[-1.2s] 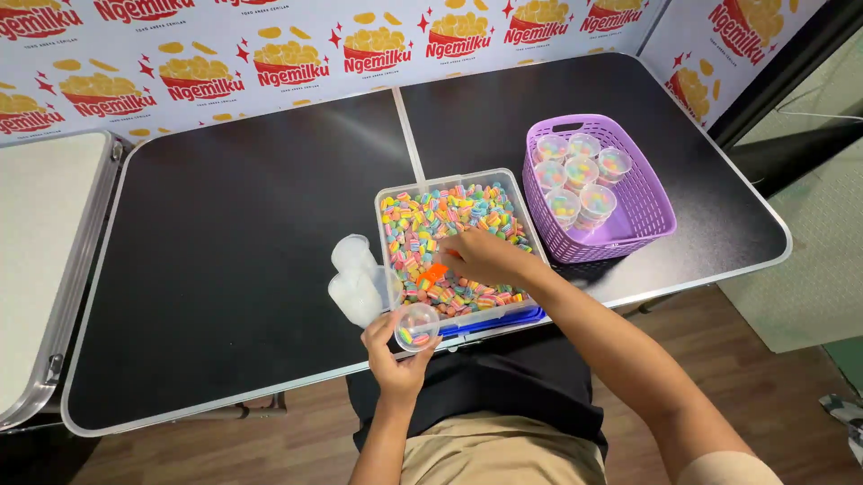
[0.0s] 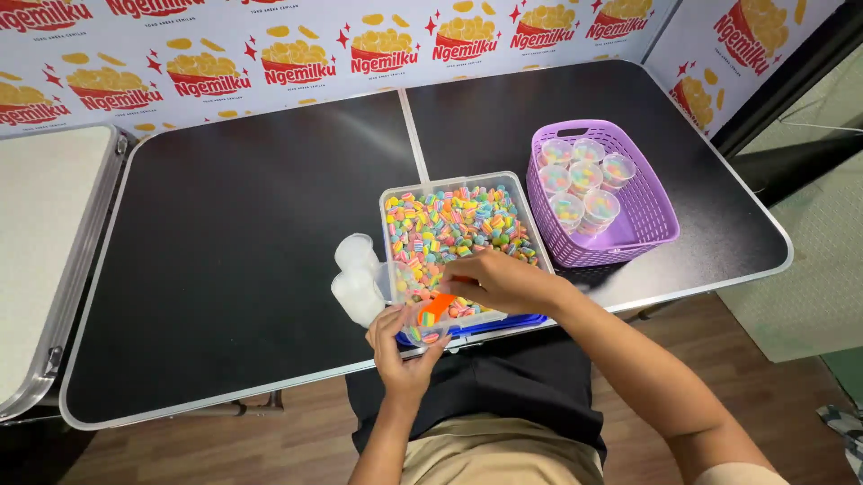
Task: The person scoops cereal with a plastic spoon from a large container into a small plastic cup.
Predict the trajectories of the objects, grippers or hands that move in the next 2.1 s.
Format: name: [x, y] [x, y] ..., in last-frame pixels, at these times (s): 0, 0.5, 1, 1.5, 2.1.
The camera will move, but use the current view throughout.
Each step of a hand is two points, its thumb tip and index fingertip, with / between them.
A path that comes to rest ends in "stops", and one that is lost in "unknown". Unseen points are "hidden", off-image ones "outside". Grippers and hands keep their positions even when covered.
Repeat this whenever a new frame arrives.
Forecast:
right hand: [446, 288]/[456, 298] [462, 293]/[453, 302] [459, 302]/[441, 305] stops

